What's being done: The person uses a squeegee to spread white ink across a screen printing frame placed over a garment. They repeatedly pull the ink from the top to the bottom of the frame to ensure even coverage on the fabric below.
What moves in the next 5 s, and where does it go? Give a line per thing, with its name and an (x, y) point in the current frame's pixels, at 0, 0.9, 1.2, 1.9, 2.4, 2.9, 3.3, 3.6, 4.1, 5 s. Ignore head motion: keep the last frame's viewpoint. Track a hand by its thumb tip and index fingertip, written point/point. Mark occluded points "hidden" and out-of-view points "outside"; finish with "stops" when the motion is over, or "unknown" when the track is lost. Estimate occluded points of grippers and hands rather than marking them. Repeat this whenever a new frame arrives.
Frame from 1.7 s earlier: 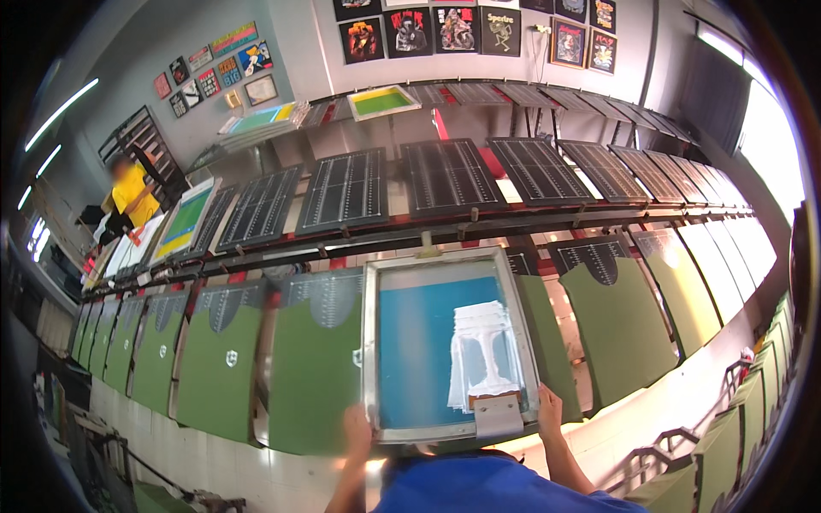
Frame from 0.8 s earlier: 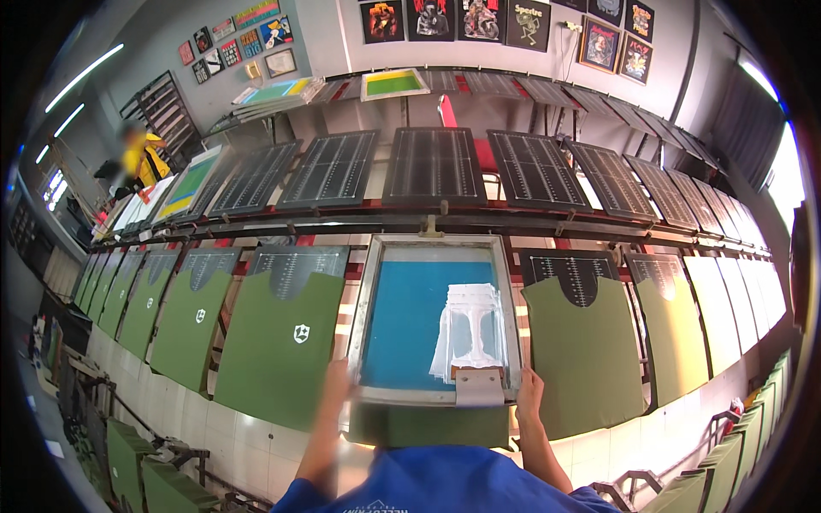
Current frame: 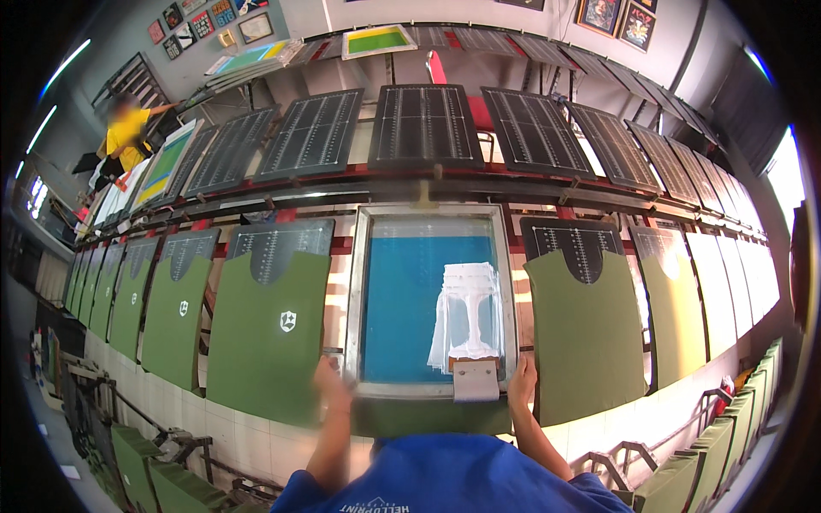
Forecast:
small metal-handled squeegee: (475, 378) (475, 378) (475, 378) (467, 271) (471, 373) (470, 292) (471, 371) (470, 304) (470, 385) (466, 362)
left hand: (322, 357)/(337, 360) (431, 403)/(434, 407) (463, 400)/(470, 407) (470, 389)/(476, 399) (467, 399)/(458, 401) (459, 302)/(468, 290) (463, 381)/(472, 368) (461, 315)/(471, 302) (458, 399)/(470, 382) (458, 378)/(469, 362)
right hand: (523, 357)/(517, 361) (522, 354)/(517, 350) (477, 397)/(476, 373) (479, 279)/(476, 270) (482, 385)/(475, 368) (481, 298)/(475, 292) (481, 379)/(477, 368) (482, 311)/(476, 306) (479, 396)/(474, 381) (478, 374)/(475, 361)

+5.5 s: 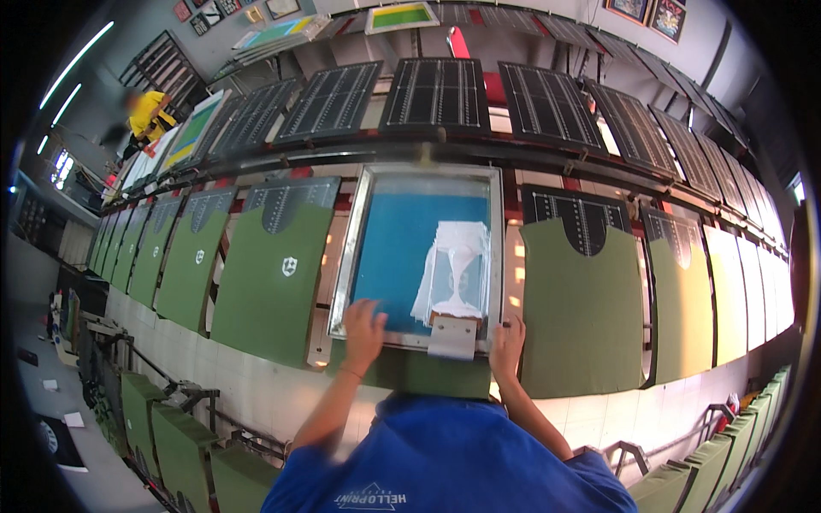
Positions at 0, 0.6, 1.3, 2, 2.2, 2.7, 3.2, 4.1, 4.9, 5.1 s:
metal screen printing frame with blue mesh: (423, 256) (424, 252) (588, 277) (589, 266) (589, 264) (581, 266) stops
small metal-handled squeegee: (453, 336) (453, 336) (453, 336) (453, 336) (453, 336) (453, 336) (453, 336) (598, 340) (600, 257) (603, 307)
left hand: (382, 316)/(374, 303) (332, 296)/(334, 304) (505, 332)/(499, 334) (512, 311)/(508, 323) (506, 308)/(508, 321) (479, 319)/(489, 323) (484, 317)/(488, 324) (596, 364)/(600, 370) (596, 353)/(600, 363) (600, 351)/(603, 364)
right hand: (494, 327)/(504, 313) (503, 321)/(500, 318) (648, 340)/(642, 333) (646, 318)/(640, 313) (648, 317)/(640, 313) (642, 326)/(633, 324) (638, 324)/(626, 324) (616, 359)/(618, 339) (616, 265)/(612, 257) (617, 314)/(615, 304)

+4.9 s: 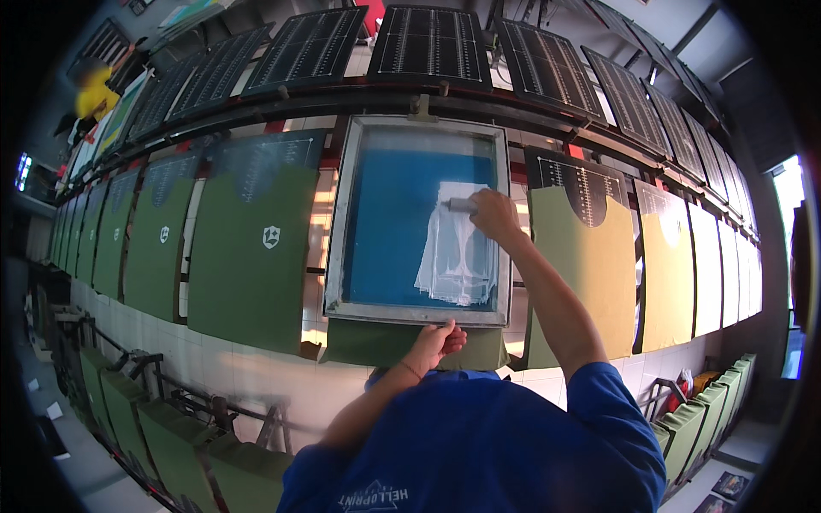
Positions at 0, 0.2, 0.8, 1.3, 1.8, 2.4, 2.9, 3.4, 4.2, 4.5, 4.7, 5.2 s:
metal screen printing frame with blue mesh: (421, 217) (420, 218) (424, 217) (424, 217) (424, 217) (424, 217) (424, 217) (424, 217) (432, 217) (537, 242) (583, 244) (585, 234)
small metal-handled squeegee: (463, 205) (460, 265) (462, 230) (458, 301) (466, 246) (460, 233) (454, 277) (607, 313) stops
left hand: (451, 319)/(457, 331) (452, 317)/(457, 333) (452, 238)/(458, 230) (450, 313)/(460, 297) (457, 257)/(463, 245) (455, 236)/(460, 229) (448, 292)/(458, 275) (385, 286)/(370, 272) (333, 276)/(329, 279) (437, 292)/(433, 297) (497, 287)/(491, 289) (516, 277)/(507, 281)
right hand: (476, 215)/(472, 206) (472, 275)/(469, 263) (475, 234)/(472, 232) (471, 311)/(465, 298) (480, 255)/(475, 247) (475, 236)/(471, 231) (471, 288)/(467, 279) (494, 306)/(506, 290) (515, 287)/(506, 284) (603, 312)/(592, 311) (633, 310)/(624, 307) (633, 289)/(624, 289)

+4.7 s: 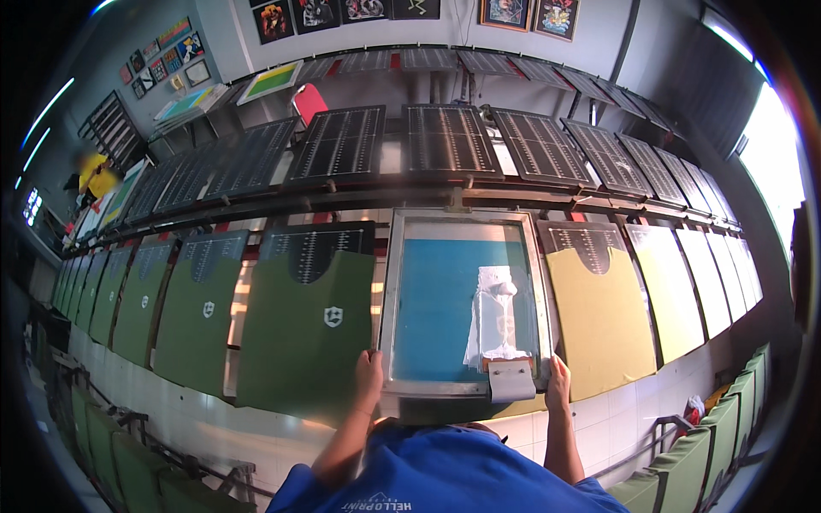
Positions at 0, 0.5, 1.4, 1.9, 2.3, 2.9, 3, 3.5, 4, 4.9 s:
small metal-handled squeegee: (511, 380) (511, 380) (511, 380) (511, 380) (512, 356) (497, 263) (497, 266) (504, 353) (498, 284) (502, 302)
left hand: (376, 350)/(378, 354) (391, 340)/(389, 345) (372, 351)/(380, 355) (431, 351)/(430, 350) (503, 383)/(507, 390) (500, 377)/(506, 387) (500, 377)/(505, 387) (507, 388)/(499, 399) (498, 289)/(503, 284) (503, 303)/(510, 296)
right hand: (553, 357)/(543, 356) (555, 335)/(546, 337) (548, 344)/(544, 346) (540, 345)/(550, 333) (522, 367)/(519, 350) (508, 267)/(505, 259) (509, 271)/(505, 262) (522, 354)/(516, 348) (509, 288)/(506, 285) (516, 304)/(513, 297)

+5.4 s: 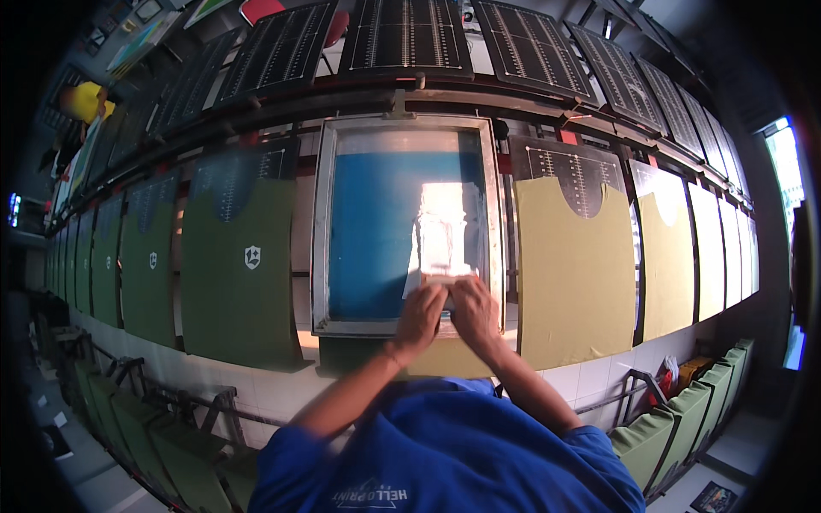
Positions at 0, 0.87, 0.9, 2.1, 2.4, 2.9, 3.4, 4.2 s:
metal screen printing frame with blue mesh: (407, 222) (407, 222) (407, 222) (417, 217) (530, 227) (579, 228) (578, 224) (571, 223)
small metal-handled squeegee: (448, 291) (448, 301) (447, 301) (623, 303) stops
left hand: (437, 307)/(445, 291) (440, 332)/(444, 315) (441, 335)/(443, 317) (303, 280)/(308, 282) (422, 291)/(428, 293) (493, 275)/(485, 279) (481, 284)/(484, 279) (480, 279)/(471, 284)
right hand: (460, 301)/(451, 288) (451, 332)/(450, 308) (450, 335)/(449, 309) (511, 282)/(506, 277) (604, 291)/(596, 283) (637, 283)/(628, 277) (632, 277)/(623, 280) (624, 279)/(618, 276)

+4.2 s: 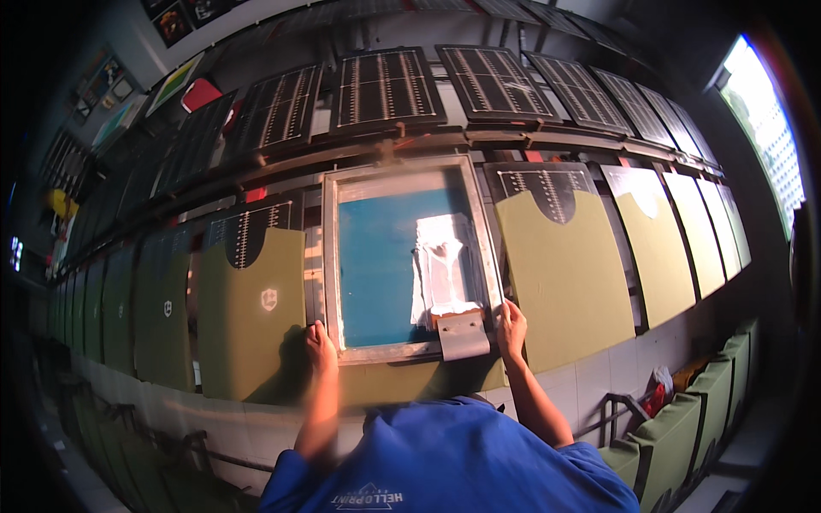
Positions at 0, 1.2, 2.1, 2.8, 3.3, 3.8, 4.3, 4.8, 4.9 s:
small metal-handled squeegee: (462, 333) (445, 261) (445, 240) (453, 296) (459, 309) (448, 255) (455, 312) (445, 253) (449, 277)
left hand: (316, 323)/(319, 329) (461, 343)/(472, 353) (460, 347)/(471, 358) (445, 316)/(450, 301) (447, 323)/(454, 307) (439, 261)/(444, 253) (445, 336)/(450, 318) (434, 264)/(440, 253) (438, 290)/(443, 278)
right hand: (503, 305)/(501, 302) (462, 259)/(448, 252) (460, 242)/(454, 235) (463, 308)/(458, 302) (469, 315)/(462, 307) (457, 260)/(454, 256) (462, 327)/(457, 318) (453, 259)/(449, 255) (457, 286)/(452, 277)

